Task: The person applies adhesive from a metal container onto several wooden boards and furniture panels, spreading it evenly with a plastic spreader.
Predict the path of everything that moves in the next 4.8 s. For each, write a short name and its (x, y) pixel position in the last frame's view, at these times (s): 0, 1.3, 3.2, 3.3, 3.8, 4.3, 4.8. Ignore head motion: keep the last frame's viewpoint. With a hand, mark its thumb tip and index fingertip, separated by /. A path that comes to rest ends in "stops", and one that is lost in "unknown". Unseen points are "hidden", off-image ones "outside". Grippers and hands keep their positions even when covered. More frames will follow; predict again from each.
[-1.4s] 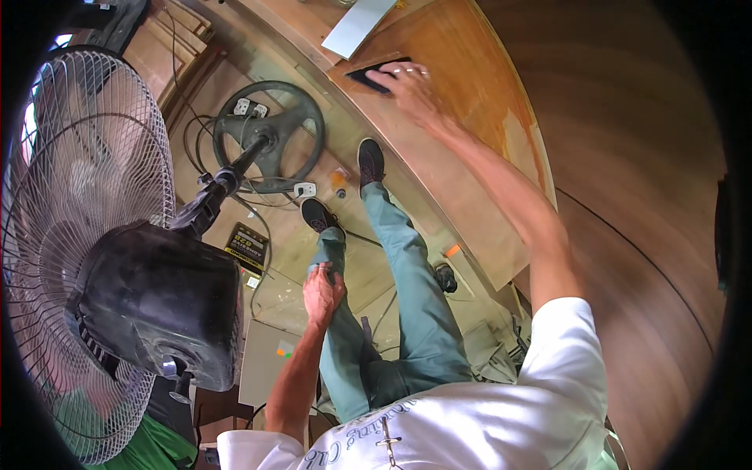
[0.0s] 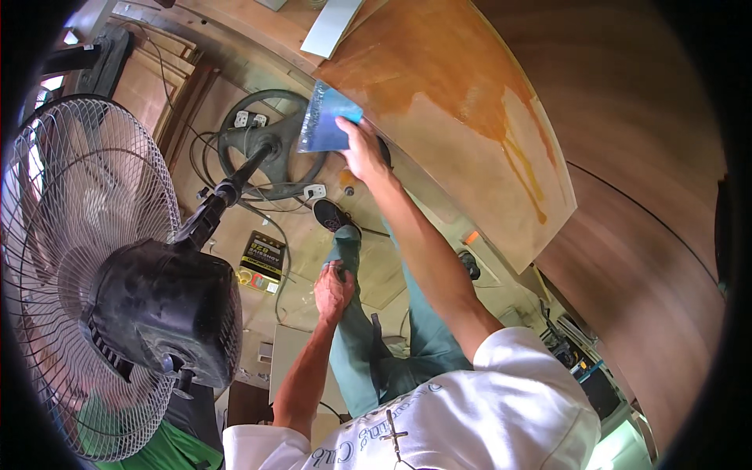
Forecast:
blue plastic spreader: (329, 120) (413, 86) (520, 132) (516, 137) (540, 107) (537, 106) (525, 106)
left hand: (350, 272)/(342, 261) (346, 284)/(339, 275) (364, 284)/(357, 276) stops
right hand: (346, 115)/(344, 110) (411, 99)/(402, 81) (507, 139)/(503, 124) (511, 153)/(507, 135) (537, 122)/(539, 103) (533, 117)/(536, 99) (527, 121)/(525, 101)

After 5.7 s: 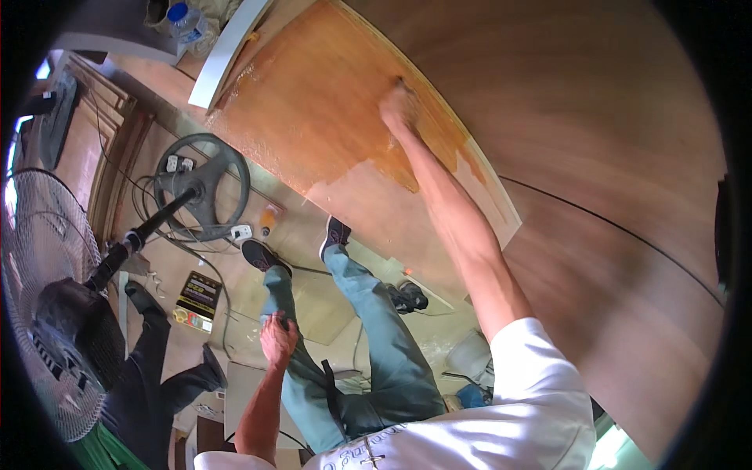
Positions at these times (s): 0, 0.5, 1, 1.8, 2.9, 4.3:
blue plastic spreader: (401, 85) (400, 123) (393, 117) (375, 184) (344, 167) (463, 172)
left hand: (292, 322)/(284, 313) (300, 324)/(292, 317) (304, 327)/(298, 320) (285, 340)/(280, 332) (295, 342)/(289, 334) (302, 343)/(296, 336)
right hand: (395, 94)/(397, 87) (424, 133)/(395, 125) (401, 130)/(400, 112) (388, 194)/(371, 181) (352, 181)/(352, 171) (458, 178)/(458, 163)

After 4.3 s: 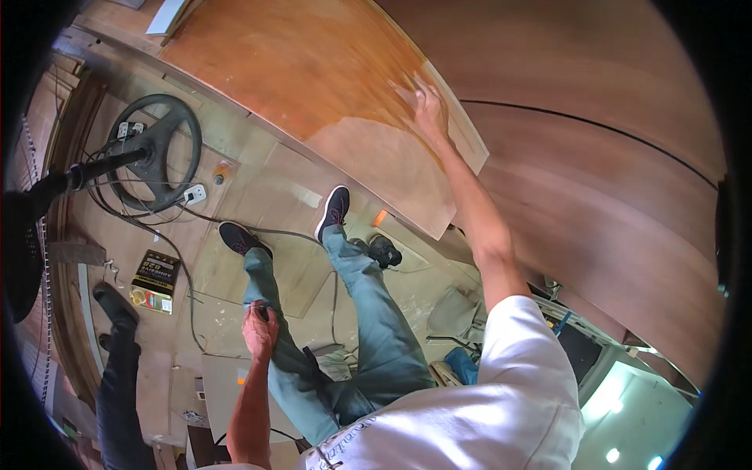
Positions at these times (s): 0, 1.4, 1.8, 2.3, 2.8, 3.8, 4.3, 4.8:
blue plastic spreader: (417, 85) (420, 72) (422, 71) (433, 84) (413, 84) (439, 96) (437, 104) (402, 67)
left hand: (268, 309)/(260, 303) (287, 303)/(278, 300) (285, 302)/(276, 298) (281, 302)/(273, 298) stops
right hand: (412, 90)/(411, 77) (419, 83)/(420, 67) (419, 81)/(422, 66) (432, 96)/(433, 78) (417, 96)/(419, 78) (435, 109)/(438, 92) (439, 115)/(442, 100) (407, 77)/(401, 63)

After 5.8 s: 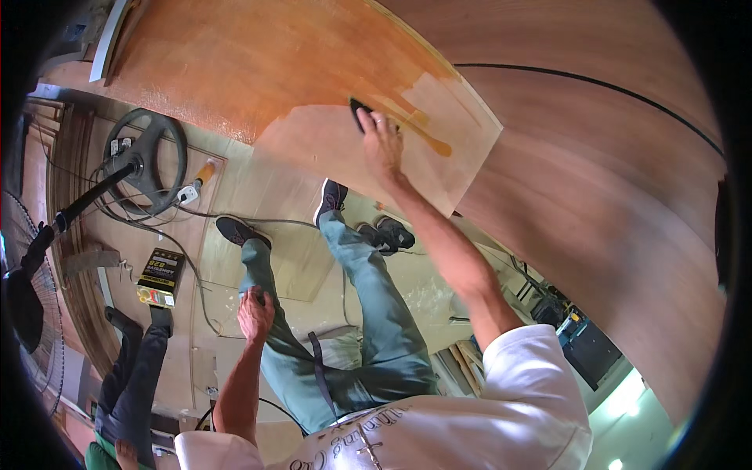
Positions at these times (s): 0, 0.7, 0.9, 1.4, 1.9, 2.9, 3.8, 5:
blue plastic spreader: (361, 114) (321, 90) (378, 51) (293, 177) (446, 141) (259, 165) (295, 180) (461, 87)
left hand: (266, 295)/(258, 290) (261, 296)/(254, 291) (259, 296)/(252, 291) (246, 295)/(240, 289) (245, 298)/(239, 293) (244, 298)/(239, 293) (246, 298)/(241, 293) (267, 293)/(260, 291)
right hand: (369, 130)/(362, 110) (337, 95)/(325, 77) (371, 63)/(366, 48) (313, 187)/(299, 167) (439, 145)/(437, 144) (274, 172)/(258, 155) (313, 183)/(298, 165) (462, 100)/(462, 80)

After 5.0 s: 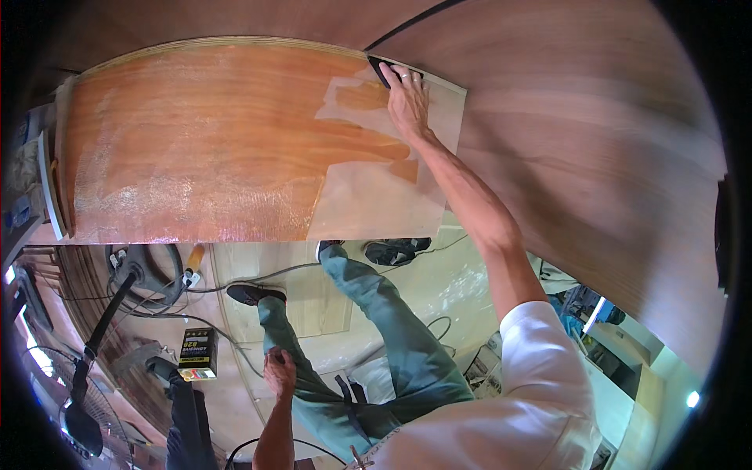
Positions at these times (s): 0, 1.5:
blue plastic spreader: (385, 70) (396, 83)
right hand: (394, 86)/(382, 63) (408, 100)/(398, 75)

